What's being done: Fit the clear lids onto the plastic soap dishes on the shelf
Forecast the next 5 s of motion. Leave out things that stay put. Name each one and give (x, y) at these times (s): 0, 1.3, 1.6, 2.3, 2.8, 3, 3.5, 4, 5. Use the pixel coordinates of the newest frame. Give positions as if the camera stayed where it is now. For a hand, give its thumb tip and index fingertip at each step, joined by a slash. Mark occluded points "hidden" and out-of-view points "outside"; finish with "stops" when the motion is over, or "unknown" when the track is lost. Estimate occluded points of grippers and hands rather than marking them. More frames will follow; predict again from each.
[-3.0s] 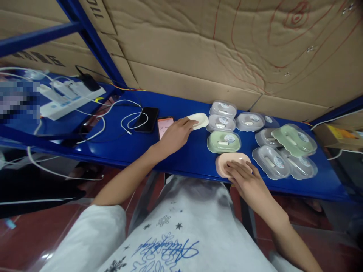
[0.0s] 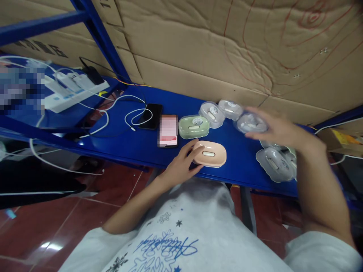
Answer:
green soap dish: (193, 127) (196, 126) (195, 123) (196, 122) (188, 100) (183, 95) stops
cream soap dish base: hidden hidden hidden (195, 128) (195, 128) (199, 125) (203, 118) (200, 117) (199, 118)
grey soap dish: (212, 114) (212, 114) (212, 114) (212, 114) (213, 109) (213, 108) (215, 111) (215, 111) (209, 106)
grey soap dish: (231, 110) (229, 110) (233, 112) (235, 111) (237, 110) (237, 110) (234, 112) (236, 109) (240, 103)
clear plastic lid: (196, 123) (197, 123) (187, 111) (182, 103) hidden hidden hidden hidden hidden
clear plastic lid: (253, 122) (211, 151) stops
clear plastic lid: (213, 112) (213, 112) (213, 112) (213, 112) (213, 106) (213, 105) (210, 95) stops
left hand: (201, 164)/(205, 147) (192, 133)/(197, 121) (192, 119)/(195, 114) (194, 124)/(197, 122) (186, 108)/(190, 104) (196, 128)/(199, 122) (198, 121)/(197, 123) (191, 123)/(196, 125) (211, 105)/(213, 106)
right hand: (246, 131)/(248, 108) (230, 116)/(229, 99) (231, 113)/(231, 103) (218, 108)/(215, 100) (213, 118)/(210, 110) (211, 118)/(207, 111) (235, 116)/(235, 102) unknown

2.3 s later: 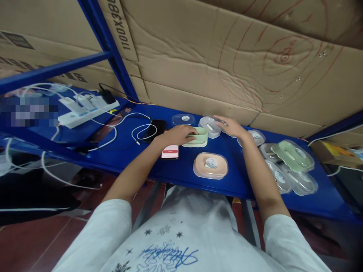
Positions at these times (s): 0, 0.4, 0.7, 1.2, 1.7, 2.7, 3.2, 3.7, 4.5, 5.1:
green soap dish: (196, 136) (190, 118) (186, 115) stops
peach soap dish: (210, 165) (210, 165) (210, 165) (210, 165) (210, 165) (210, 165) (210, 165) (210, 165) (218, 153) (218, 131)
cream soap dish base: (196, 144) (196, 144) (199, 139) (202, 133) (199, 133) (193, 131) stops
grey soap dish: (210, 126) (210, 125) (210, 124) (213, 126) (213, 126) (208, 122) (199, 122) stops
grey soap dish: (231, 126) (233, 125) (233, 125) (230, 127) (232, 125) (235, 119) stops
grey soap dish: (255, 138) (255, 138) (255, 138) (255, 138) (255, 138) (245, 142) (241, 143) (241, 135) stops
grey soap dish: (280, 178) (280, 178) (280, 178) (280, 178) (280, 178) (280, 178) (280, 178) (280, 178) (261, 172) (247, 166)
clear plastic lid: (210, 162) (210, 162) (210, 162) (210, 162) (210, 162) (210, 162) (210, 164) (216, 151) (217, 151) hidden
clear plastic lid: (211, 124) (209, 123) (210, 121) (208, 113) stops
left hand: (195, 138)/(197, 136) (188, 124)/(191, 121) (197, 142)/(199, 136) (198, 135)/(197, 137) (191, 137)/(196, 139) (209, 121)/(211, 122) (214, 161)/(215, 154) (213, 162)/(221, 151) (216, 163)/(220, 159) (207, 137)/(218, 135)
right hand: (216, 124)/(213, 116) (212, 133)/(209, 125) (210, 132)/(206, 125) (232, 131)/(231, 118) unknown

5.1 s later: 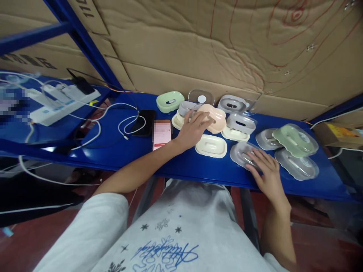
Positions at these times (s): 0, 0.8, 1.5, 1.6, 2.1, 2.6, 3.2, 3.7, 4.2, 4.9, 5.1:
peach soap dish: (212, 119) (215, 128) stops
cream soap dish base: (211, 146) (204, 147) (192, 140) stops
grey soap dish: (246, 155) (234, 147) (252, 156) stops
cream soap dish base: hidden (226, 165) (226, 165) (227, 169) (228, 166) (225, 159) stops
green soap dish: (295, 140) (295, 140) (289, 135) (289, 135) (261, 111) (259, 113) (257, 113) (252, 117) (250, 113) (239, 108) (256, 110)
left hand: (202, 126)/(213, 124) (211, 160)/(215, 149) (219, 163)/(229, 157) (221, 167)/(231, 161) (222, 182)/(227, 172) (216, 165)/(218, 163) stops
right hand: (250, 165)/(247, 152) (232, 158)/(229, 150) (278, 137)/(298, 120) (280, 138)/(302, 122) (256, 118)/(268, 104) (258, 116)/(260, 108) (264, 114)/(263, 109) (263, 112)/(264, 106) (252, 121)/(255, 117) (251, 114)/(250, 112) (260, 111)/(257, 106)

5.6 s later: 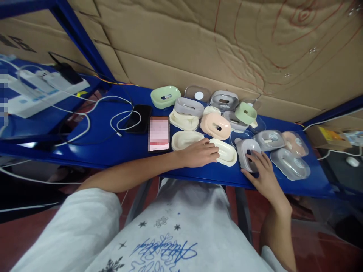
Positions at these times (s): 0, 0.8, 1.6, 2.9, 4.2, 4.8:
cream soap dish base: (187, 141) (187, 141) (199, 104) (197, 99) stops
grey soap dish: (249, 155) (227, 108) (231, 107) (231, 110) stops
cream soap dish base: (223, 153) (200, 98) hidden hidden hidden hidden
grey soap dish: (269, 140) (269, 140) (269, 140) (223, 145) (169, 90) (171, 88)
cream soap dish base: hidden hidden hidden hidden (233, 130) (223, 95)
clear plastic lid: (271, 138) (271, 138) (271, 138) (220, 142) hidden (235, 137)
left hand: (216, 160)/(214, 156) (195, 108)/(199, 104) (197, 116)/(198, 114) (213, 163)/(220, 157) (165, 97)/(168, 91) (166, 94)/(171, 89)
right hand: (243, 170)/(245, 155) (237, 118)/(233, 108) (237, 115)/(232, 113) (230, 157)/(228, 141) (238, 146)/(235, 140) (275, 145)/(277, 131)

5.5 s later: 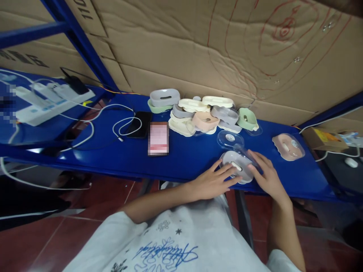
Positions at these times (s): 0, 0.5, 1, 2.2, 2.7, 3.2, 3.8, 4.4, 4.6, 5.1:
grey soap dish: (237, 167) (223, 166) (212, 142) (183, 96) stops
cream soap dish base: hidden hidden (216, 164) (233, 102) stops
peach soap dish: (288, 147) (288, 147) (288, 147) (283, 143) (282, 143) (280, 145) (213, 165) (211, 165) (211, 162) (186, 83)
cream soap dish base: hidden hidden hidden hidden hidden hidden hidden hidden (215, 175) (205, 162)
clear plastic lid: (247, 157) (252, 118) (252, 117) (252, 117) (252, 117) (252, 117) (252, 117) hidden hidden hidden
clear plastic lid: (291, 144) (291, 144) (291, 144) (286, 141) (285, 142) (283, 144) (219, 153) (219, 101) hidden hidden
left hand: (230, 187)/(241, 179) (220, 176)/(225, 172) (210, 155)/(215, 150) (192, 138)/(211, 139) unknown
right hand: (249, 167)/(248, 152) (251, 122)/(256, 110) (220, 178)/(220, 163) (275, 129)/(277, 124) (277, 147)/(296, 143) (277, 149)/(291, 145) (224, 165)/(228, 148) (210, 106)/(214, 89) (218, 149)/(214, 132) (214, 174)/(208, 166)

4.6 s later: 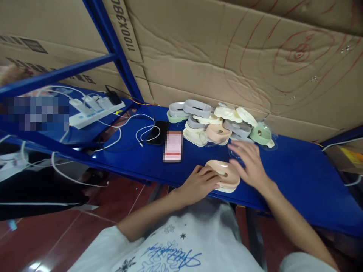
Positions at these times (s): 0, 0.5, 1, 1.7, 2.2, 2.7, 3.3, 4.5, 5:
peach soap dish: (218, 134) (218, 134) (218, 134) (218, 134) (216, 134) (218, 136) (215, 133) (220, 149) (226, 161)
peach soap dish: (222, 174) (203, 98) stops
cream soap dish base: (226, 188) (216, 173) (241, 106) (238, 110) stops
clear plastic lid: hidden hidden hidden (219, 150) (217, 162) (219, 163) (221, 163) (236, 181) (247, 174)
cream soap dish base: hidden hidden hidden hidden hidden hidden (221, 145) (225, 165) (226, 174)
left hand: (219, 187)/(221, 180) (198, 107)/(198, 102) (198, 110)/(198, 98) (209, 157)/(209, 156) (209, 146)/(214, 140) (209, 145)/(211, 140) (207, 139)/(210, 133) (207, 158)/(213, 154) (216, 175)/(218, 166)
right hand: (230, 161)/(227, 145) (225, 187)/(219, 177) (247, 109)/(245, 109) (227, 153)/(224, 141) (226, 154)/(222, 153) (222, 160)/(219, 150) (223, 150)/(222, 150) (231, 195)/(226, 181) (242, 193)/(231, 184)

